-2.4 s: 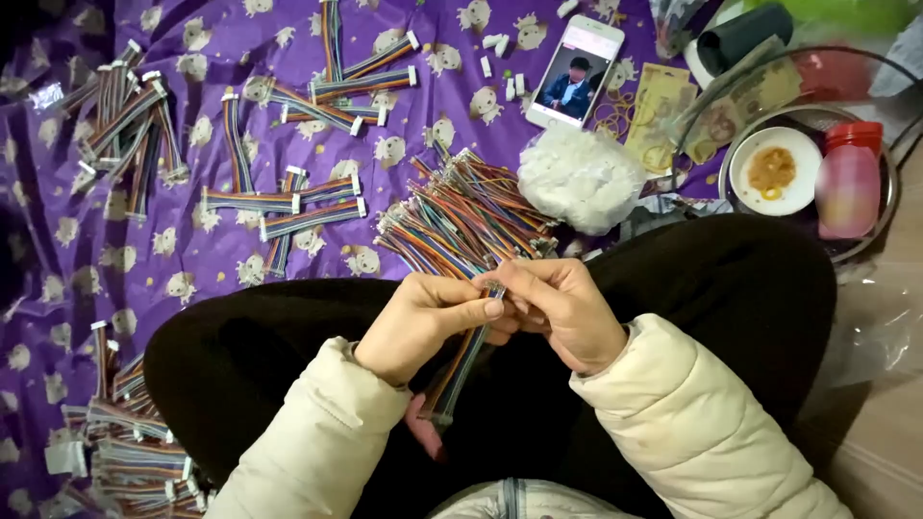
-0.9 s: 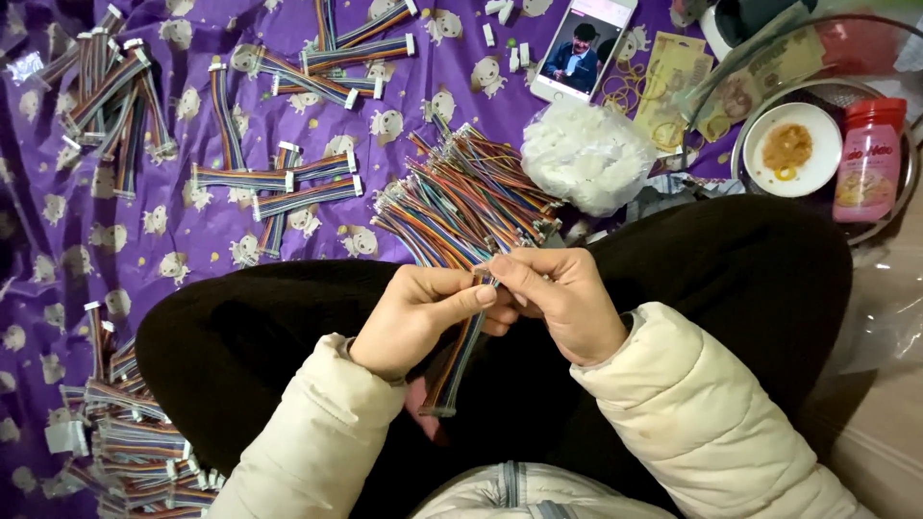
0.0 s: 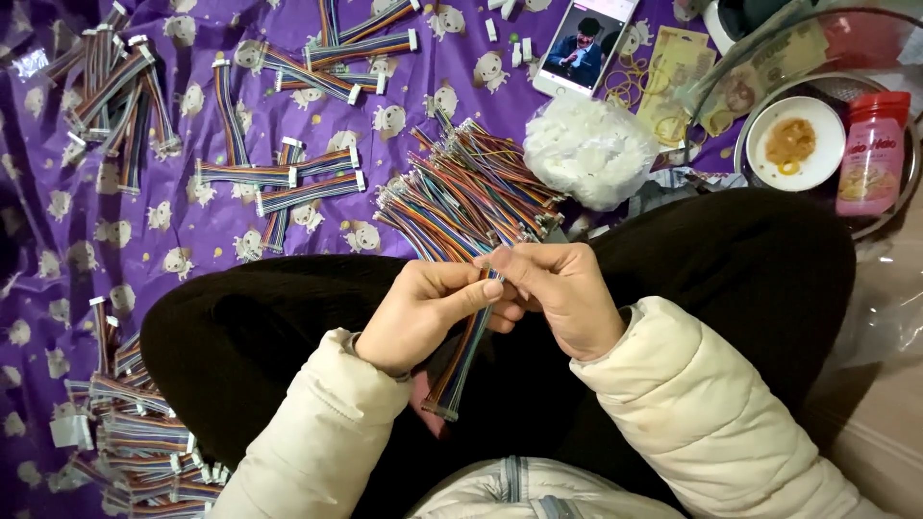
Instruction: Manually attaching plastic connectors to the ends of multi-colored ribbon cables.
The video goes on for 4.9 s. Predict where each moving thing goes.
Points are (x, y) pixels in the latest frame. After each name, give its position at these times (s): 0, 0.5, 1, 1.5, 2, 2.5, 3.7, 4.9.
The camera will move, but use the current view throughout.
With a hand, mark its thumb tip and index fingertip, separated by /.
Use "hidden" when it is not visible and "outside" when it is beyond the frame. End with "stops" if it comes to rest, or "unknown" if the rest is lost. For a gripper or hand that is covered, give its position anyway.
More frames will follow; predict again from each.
multi-colored ribbon cable: (464, 350) (424, 297) (415, 312) (414, 314) (412, 309) (410, 308) (409, 285) (407, 276)
small white plastic connector: hidden hidden (475, 259) (479, 281) (489, 275) (488, 274) (480, 270) (491, 257)
left hand: (512, 281)/(502, 314) (444, 241)/(463, 246) (460, 278)/(472, 292) (468, 302)/(481, 306) (467, 292)/(466, 305) (465, 295)/(464, 307) (467, 290)/(463, 307) (464, 275)/(457, 291)
right hand: (488, 243)/(491, 280) (525, 232)/(495, 215) (487, 264)/(475, 252) (493, 285)/(475, 274) (504, 277)/(488, 258) (504, 280)/(487, 258) (479, 278)/(478, 266) (489, 260)/(486, 254)

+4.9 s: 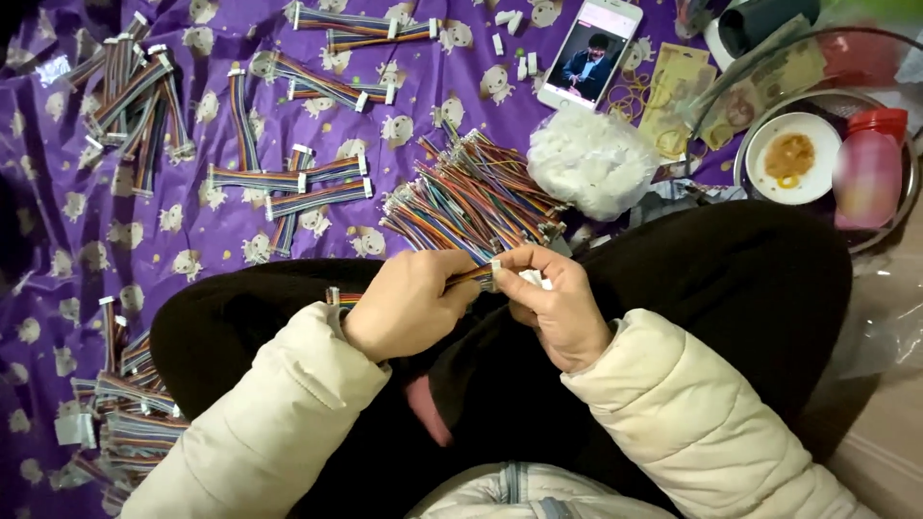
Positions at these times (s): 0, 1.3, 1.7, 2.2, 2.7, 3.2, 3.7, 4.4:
multi-colored ribbon cable: (414, 285) (319, 164) stops
multi-colored ribbon cable: hidden (464, 267) (450, 273) (446, 218) (433, 220) (452, 315) (484, 281) (457, 317)
handful of white plastic connectors: (534, 280) (524, 289) (510, 323) (522, 290) (516, 287) hidden hidden hidden
left hand: (469, 285)/(462, 301) (447, 257)/(450, 253) (415, 198)/(478, 237) (503, 257)/(498, 272) (424, 205)/(451, 215) (491, 264)/(496, 288) (508, 261)/(498, 289) (506, 262)/(505, 275)
right hand: (494, 271)/(491, 265) (500, 268)/(491, 277) (472, 309)/(495, 330) (486, 296)/(488, 310) (477, 290)/(478, 300) (498, 250)/(482, 252) (519, 243)/(498, 248) (515, 238)/(506, 247)

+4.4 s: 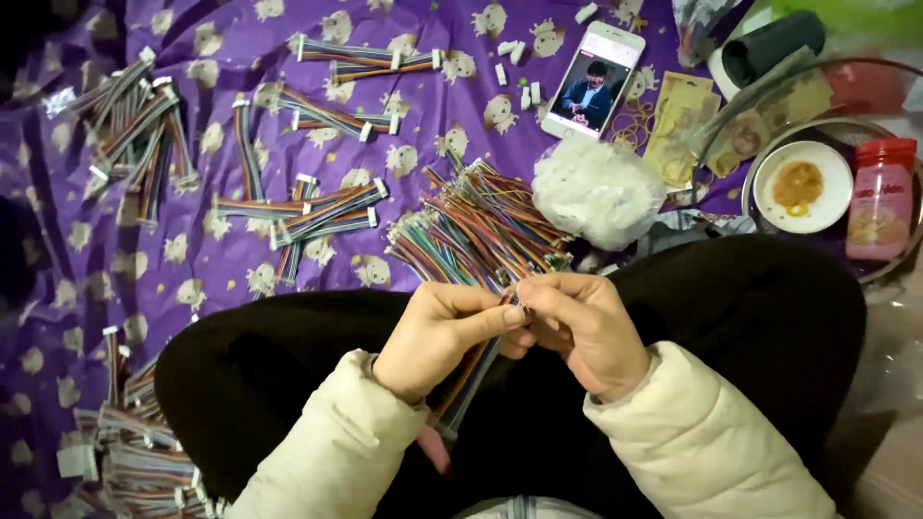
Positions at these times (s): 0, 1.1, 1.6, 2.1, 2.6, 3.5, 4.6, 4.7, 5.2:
multi-colored ribbon cable: (472, 371) (468, 386) (439, 352) (439, 367) (433, 361) (427, 351) stops
handful of white plastic connectors: hidden hidden (536, 312) (533, 323) (531, 335) hidden hidden hidden (556, 333)
left hand: (522, 316)/(522, 329) (520, 326)/(520, 335) (480, 306)/(489, 313) (490, 335)/(496, 337) (480, 327)/(486, 329) (481, 334)/(482, 340) stops
right hand: (529, 287)/(520, 295) (512, 291)/(504, 305) (531, 300)/(498, 265) (496, 309)/(489, 293) (495, 311)/(487, 295) (514, 316)/(497, 295) stops

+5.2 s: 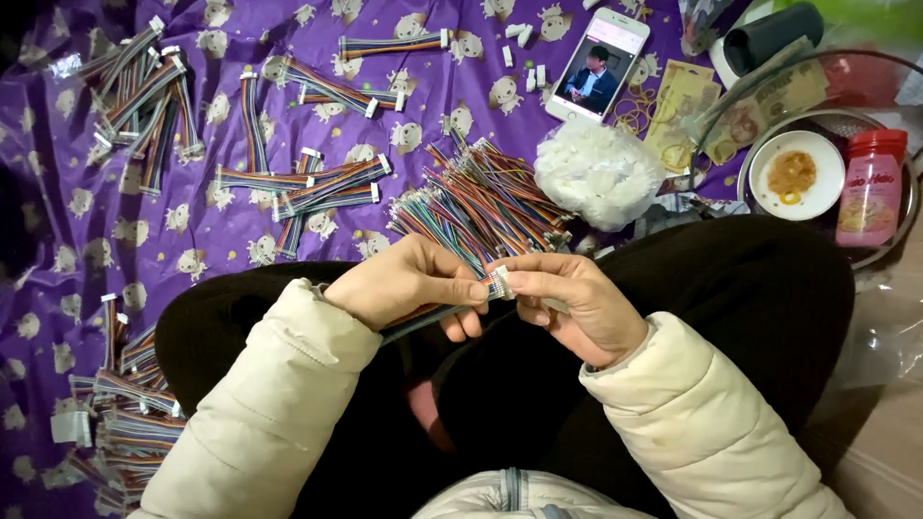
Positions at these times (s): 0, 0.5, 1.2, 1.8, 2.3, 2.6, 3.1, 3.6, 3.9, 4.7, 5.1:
multi-colored ribbon cable: (425, 317) (424, 318) (426, 319) (413, 296) (406, 297) (402, 294) (407, 288) (408, 291) (414, 292) (422, 266) (420, 275)
handful of white plastic connectors: (555, 303) (555, 304) (543, 276) (533, 251) (527, 251) (527, 254) (520, 251) (519, 252) (526, 257) (528, 246) (532, 243)
small white plastic connector: (503, 281) (505, 283) (500, 282) (485, 256) (485, 257) (485, 258) (484, 258) (485, 257) (488, 258) (492, 243) (497, 242)
left hand: (482, 297)/(483, 307) (484, 299)/(484, 310) (481, 300)/(481, 311) (472, 279)/(470, 293) (456, 278)/(460, 294) (455, 279)/(461, 294) (448, 269)/(449, 287) (461, 276)/(468, 294) (460, 276)/(470, 303) (470, 264)/(466, 278) (467, 256)/(475, 276)
right hand: (514, 281)/(495, 261) (515, 281)/(496, 261) (506, 288)/(494, 267) (491, 262)/(487, 247) (481, 263)/(482, 249) (484, 262)/(482, 250) (484, 261)/(478, 251) (487, 262)/(484, 253) (486, 261)/(485, 254) (485, 246)/(485, 238) (494, 241)/(493, 236)

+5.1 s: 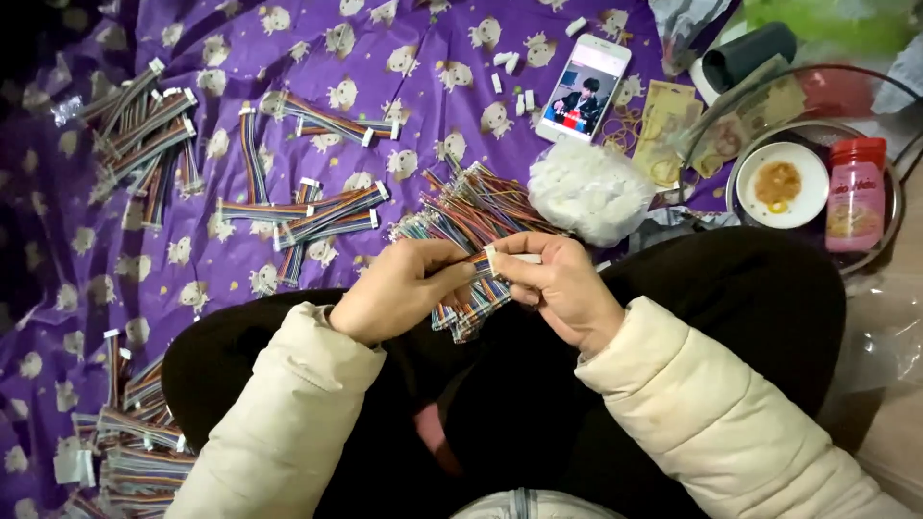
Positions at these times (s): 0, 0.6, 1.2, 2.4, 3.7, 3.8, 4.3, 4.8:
multi-colored ribbon cable: (418, 285) (289, 247) stops
multi-colored ribbon cable: hidden hidden (457, 270) (422, 235) (463, 334) (459, 333) (432, 326) (429, 327)
handful of white plastic connectors: (525, 258) (544, 272) hidden hidden hidden hidden (520, 269) hidden
left hand: (463, 271)/(472, 290) (462, 322)/(465, 299) (457, 271)/(476, 264) (404, 192)/(426, 205) (503, 279)/(500, 294) (496, 276)/(494, 287) (467, 270)/(478, 269) (464, 278)/(475, 278)
right hand: (489, 257)/(488, 253) (527, 221)/(517, 225) (477, 235)/(484, 277) (469, 294)/(477, 302) (481, 237)/(491, 276) (494, 230)/(481, 262) (503, 252)/(481, 225) (491, 270)/(466, 267)

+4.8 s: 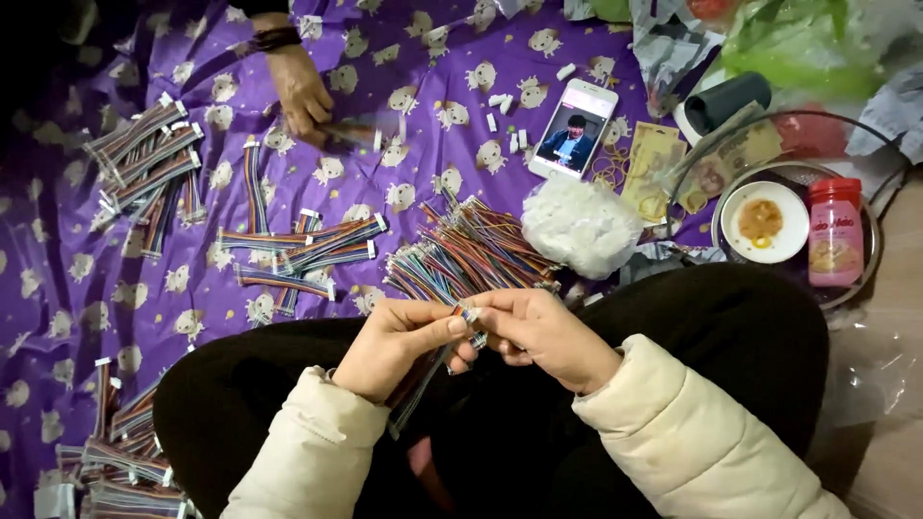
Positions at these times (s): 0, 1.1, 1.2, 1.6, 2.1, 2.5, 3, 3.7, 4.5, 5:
multi-colored ribbon cable: (425, 372) (412, 362) (412, 364) (413, 364) (415, 367) (417, 349) (419, 346) (430, 336) (346, 269) (345, 215)
small white plastic connector: (472, 314) (487, 322) (487, 319) (480, 321) (481, 331) (483, 325) (480, 323) (488, 311) hidden hidden
left hand: (461, 324)/(472, 322) (467, 342)/(467, 348) (466, 343)/(466, 349) (464, 341)/(465, 349) (463, 345)/(466, 354) (474, 341)/(479, 350) (465, 343)/(459, 367) (464, 332)/(462, 353) (388, 257)/(388, 264) (457, 347)/(467, 319)
right hand: (488, 315)/(462, 310) (495, 323)/(481, 307) (496, 319)/(480, 304) (488, 322)/(474, 306) (483, 335)/(478, 322) (484, 329)/(483, 319) (480, 330)/(478, 319) (484, 309)/(481, 302) (525, 273)/(518, 271) (510, 267)/(499, 267)

